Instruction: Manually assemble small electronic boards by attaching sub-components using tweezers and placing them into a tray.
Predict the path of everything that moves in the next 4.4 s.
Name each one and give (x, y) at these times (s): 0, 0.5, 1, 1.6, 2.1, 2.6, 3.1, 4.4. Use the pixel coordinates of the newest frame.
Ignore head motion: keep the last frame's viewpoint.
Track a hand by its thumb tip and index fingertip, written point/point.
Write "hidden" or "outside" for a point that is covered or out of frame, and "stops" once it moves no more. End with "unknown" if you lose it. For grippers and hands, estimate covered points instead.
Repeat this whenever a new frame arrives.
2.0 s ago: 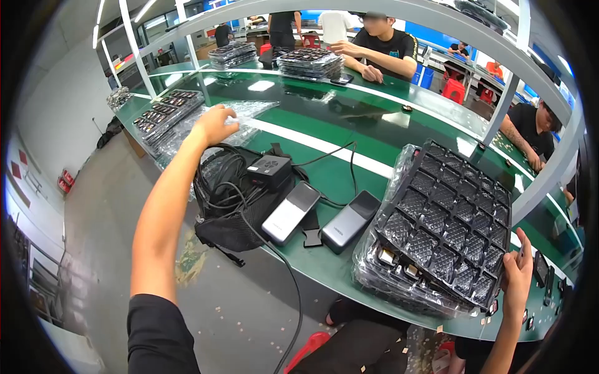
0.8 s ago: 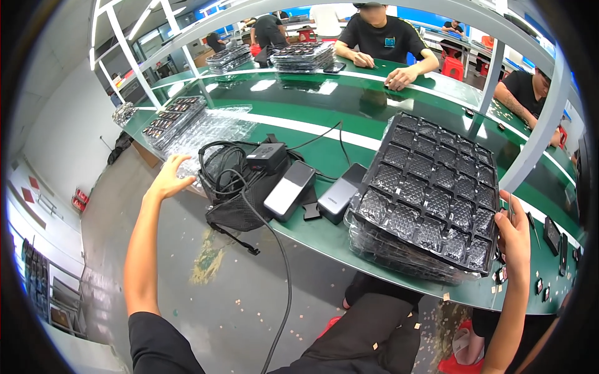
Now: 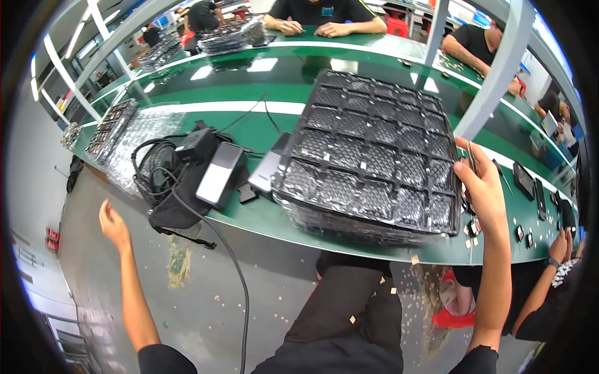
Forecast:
black plastic compartment tray: (374, 145) (365, 160) stops
metal tweezers: (472, 159) (446, 214) (415, 261) (415, 257) (409, 246) (418, 242) (416, 239) (421, 237)
stack of clear plastic trays: (356, 227) (356, 227) (356, 227) (356, 227) (356, 227) (356, 227) (356, 227) (372, 221)
left hand: (111, 209)/(106, 200) (261, 314)/(265, 312) (358, 255)/(367, 235) (354, 258)/(368, 231) (349, 263)/(369, 225) (343, 258)/(362, 223) (345, 265)/(370, 227) (362, 256)/(395, 233)
right hand: (457, 163)/(455, 142) (461, 282)/(469, 244) (417, 268)/(420, 256) (418, 266)/(421, 255) (413, 258)/(414, 249) (423, 254)/(425, 245) (419, 255)/(421, 245) (423, 252)/(426, 242)

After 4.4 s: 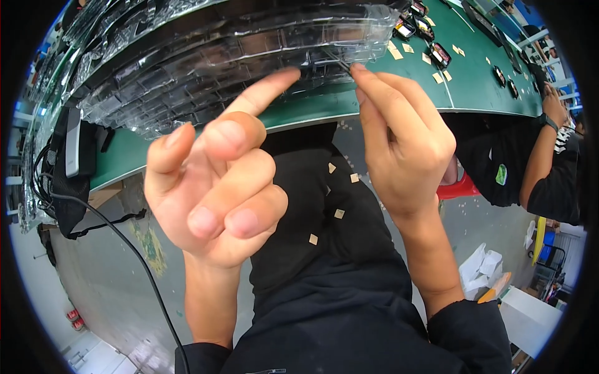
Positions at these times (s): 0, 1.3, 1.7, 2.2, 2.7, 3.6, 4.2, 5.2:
black plastic compartment tray: (178, 21) (178, 21) (201, 0) outside outside outside stops
metal tweezers: (346, 67) (361, 71) (357, 70) (371, 58) (368, 66) (370, 70) (373, 55) (484, 55)
stack of clear plastic trays: (239, 73) (242, 65) (240, 60) (238, 57) (238, 57) (215, 100) stops
left hand: (190, 130)/(289, 73) (191, 112)/(297, 57) (180, 112)/(292, 49) (162, 123)/(292, 46) (116, 115)/(273, 29) (162, 145)/(296, 58) (129, 137)/(287, 30) (198, 188)/(306, 110)
right hand: (364, 95)/(361, 71) (380, 99)/(377, 76) (377, 100)/(377, 76) (388, 82)/(383, 58) (391, 92)/(386, 65) (392, 97)/(390, 69) (399, 89)/(396, 61) (471, 67)/(477, 42)

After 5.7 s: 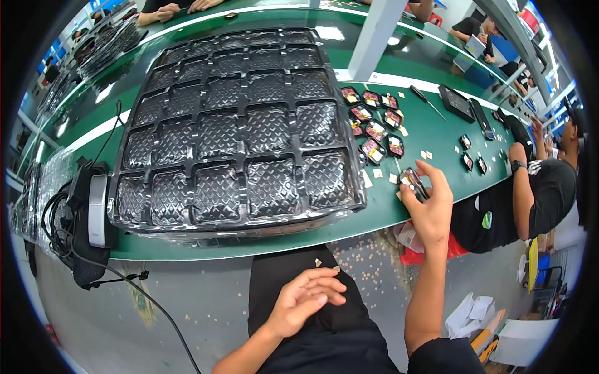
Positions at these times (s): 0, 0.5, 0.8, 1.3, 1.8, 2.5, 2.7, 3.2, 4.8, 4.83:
metal tweezers: (418, 187) (349, 273) (304, 279) (298, 278) (294, 278) (297, 276) (295, 275) hidden (371, 306) (357, 316)
black watch case with red circuit board: (410, 182) (316, 286) (285, 288) (279, 288) (277, 288) (280, 285) (281, 284) (257, 306) (136, 204) (136, 204)
black watch case with red circuit board: (373, 151) hidden hidden hidden hidden hidden hidden hidden (344, 276) (329, 285)
left hand: (319, 300)/(334, 277) (329, 290)/(313, 280) (294, 318)/(272, 267) (274, 314)/(268, 264) (278, 314)/(265, 266) (284, 307)/(268, 265) (287, 304)/(268, 264) (270, 338)/(233, 280) (296, 303)/(302, 282) (287, 294)/(302, 272)
right hand: (404, 188)/(417, 164) (317, 304)/(326, 277) (302, 293)/(300, 255) (311, 283)/(302, 274) (306, 283)/(300, 275) (304, 280)/(301, 273) (305, 279)/(301, 271) (354, 254)/(358, 244) (353, 281)/(383, 265) (339, 293)/(365, 278)

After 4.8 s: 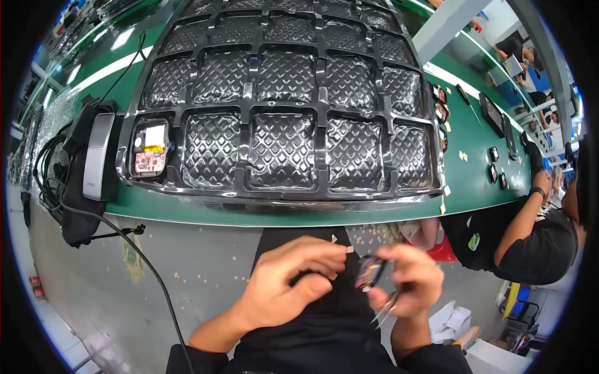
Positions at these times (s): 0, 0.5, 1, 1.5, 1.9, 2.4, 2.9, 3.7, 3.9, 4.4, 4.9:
metal tweezers: (387, 309) (349, 259) (331, 260) (327, 257) (326, 258) (321, 259) (321, 260) hidden hidden hidden (426, 208)
black watch case with red circuit board: (370, 273) (309, 269) (314, 271) (312, 267) (313, 267) (306, 267) (306, 268) (278, 294) (219, 189) (224, 144) (214, 135)
left hand: (326, 279)/(342, 255) (304, 284)/(321, 242) (318, 293)/(309, 245) (320, 291)/(310, 245) (320, 287)/(308, 245) (312, 285)/(304, 246) (312, 285)/(302, 245) (315, 302)/(296, 299) (224, 221)/(181, 164) (244, 200)/(219, 154) (331, 312)/(340, 310)
right hand: (372, 282)/(401, 270) (341, 271)/(347, 252) (342, 265)/(339, 257) (334, 263)/(334, 254) (332, 265)/(333, 256) (332, 264)/(331, 257) (330, 264)/(331, 257) (427, 165)/(433, 147) (426, 168)/(431, 150) (423, 168)/(430, 154) (418, 201)/(428, 188)

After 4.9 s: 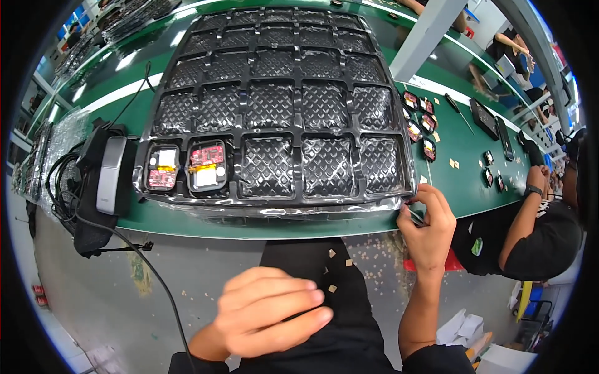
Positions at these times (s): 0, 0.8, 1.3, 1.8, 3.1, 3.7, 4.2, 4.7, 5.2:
metal tweezers: (416, 216) (342, 277) (324, 270) (323, 266) (328, 264) (326, 267) (329, 265) (330, 264) (323, 261)
black watch case with red circuit board: (410, 199) (310, 278) (309, 279) (311, 275) (314, 270) (313, 274) (313, 272) stops
left hand: (320, 312)/(325, 308) (299, 295)/(309, 253) (310, 302)/(305, 259) (314, 296)/(307, 256) (319, 292)/(309, 248) (316, 293)/(307, 251) (315, 289)/(307, 249) stops
right hand: (407, 210)/(415, 197) (336, 287)/(336, 266) (337, 274)/(332, 266) (333, 271)/(332, 264) (337, 269)/(333, 261) (334, 275)/(332, 266) (338, 271)/(337, 263) (337, 270)/(336, 263) (333, 268)/(329, 258)

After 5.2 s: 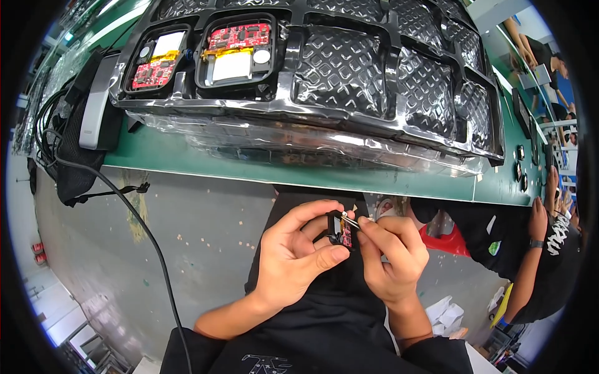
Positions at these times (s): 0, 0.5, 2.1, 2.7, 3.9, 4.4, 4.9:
black watch case with red circuit board: (342, 230) (338, 231) (330, 229) (331, 230) (336, 231) (340, 230) (346, 231)
left hand: (344, 254)/(334, 202) (341, 253)/(330, 203) (329, 250)/(321, 204) (330, 250)/(323, 204) (336, 249)/(328, 205) (341, 247)/(331, 204) (349, 250)/(337, 204)

